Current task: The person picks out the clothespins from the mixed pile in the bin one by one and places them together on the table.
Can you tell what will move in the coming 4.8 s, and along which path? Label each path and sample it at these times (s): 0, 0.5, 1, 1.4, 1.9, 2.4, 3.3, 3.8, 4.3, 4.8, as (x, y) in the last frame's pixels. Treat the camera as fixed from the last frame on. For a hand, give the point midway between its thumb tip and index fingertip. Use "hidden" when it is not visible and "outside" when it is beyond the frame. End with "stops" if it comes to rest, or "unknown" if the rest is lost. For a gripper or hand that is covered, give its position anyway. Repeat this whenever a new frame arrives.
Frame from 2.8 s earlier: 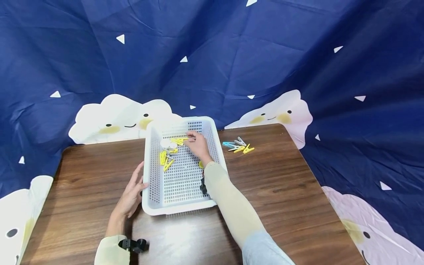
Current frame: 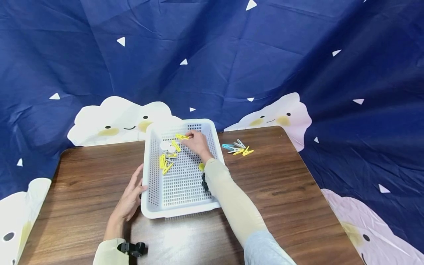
yellow clothespin: (183, 137) (186, 132) (196, 127) (202, 120) (210, 119) (220, 122) (230, 135) (235, 141) (238, 144) (240, 144)
right hand: (188, 138) (192, 133) (202, 128) (209, 123) (217, 122) (227, 124) (236, 136) (241, 142) (244, 144) (246, 146)

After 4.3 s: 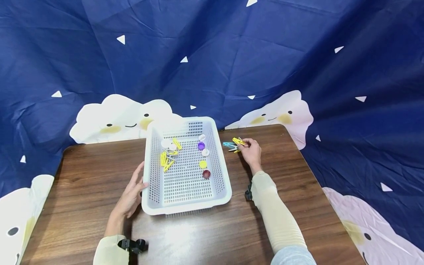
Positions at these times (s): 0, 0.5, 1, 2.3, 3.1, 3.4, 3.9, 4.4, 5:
right hand: (245, 143) (247, 144) (248, 145) (241, 137) (230, 126) (225, 122) (219, 119) (212, 120) (200, 129)

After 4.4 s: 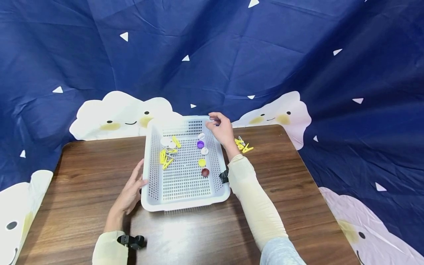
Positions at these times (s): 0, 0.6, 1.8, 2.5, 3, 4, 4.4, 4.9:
right hand: (212, 119) (200, 128) (191, 135) (185, 143) (184, 144) (186, 144) (187, 142) (188, 139)

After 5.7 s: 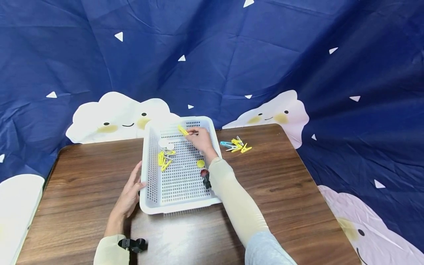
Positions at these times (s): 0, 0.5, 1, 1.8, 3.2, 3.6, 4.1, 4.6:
yellow clothespin: (184, 131) (190, 125) (199, 120) (209, 116) (231, 132) (233, 138) (237, 142) (239, 142)
right hand: (191, 134) (197, 128) (206, 124) (217, 120) (239, 136) (241, 141) (243, 145) (246, 147)

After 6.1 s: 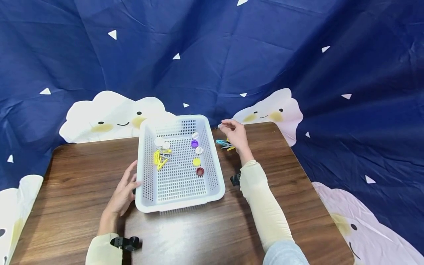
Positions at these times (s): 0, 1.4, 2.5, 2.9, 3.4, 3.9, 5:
gray clothespin: (164, 156) (164, 156) (164, 156) (164, 156) (166, 155) (167, 151) (175, 137)
right hand: (226, 124) (199, 129) (178, 146) (174, 155) (174, 157) (174, 156) (184, 137)

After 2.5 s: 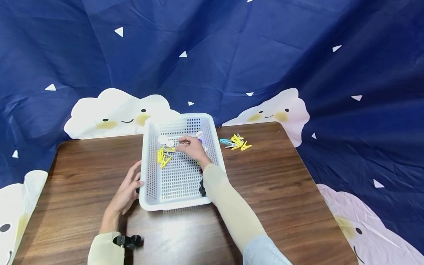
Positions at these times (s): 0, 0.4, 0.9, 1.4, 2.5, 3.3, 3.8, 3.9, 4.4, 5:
gray clothespin: (167, 155) (167, 155) (170, 153) (171, 150) (179, 135) (196, 126) (206, 120) (209, 120) (218, 122) (227, 133)
right hand: (182, 145) (178, 153) (178, 156) (178, 155) (189, 136) (204, 128) (214, 123) (216, 123) (226, 125) (235, 135)

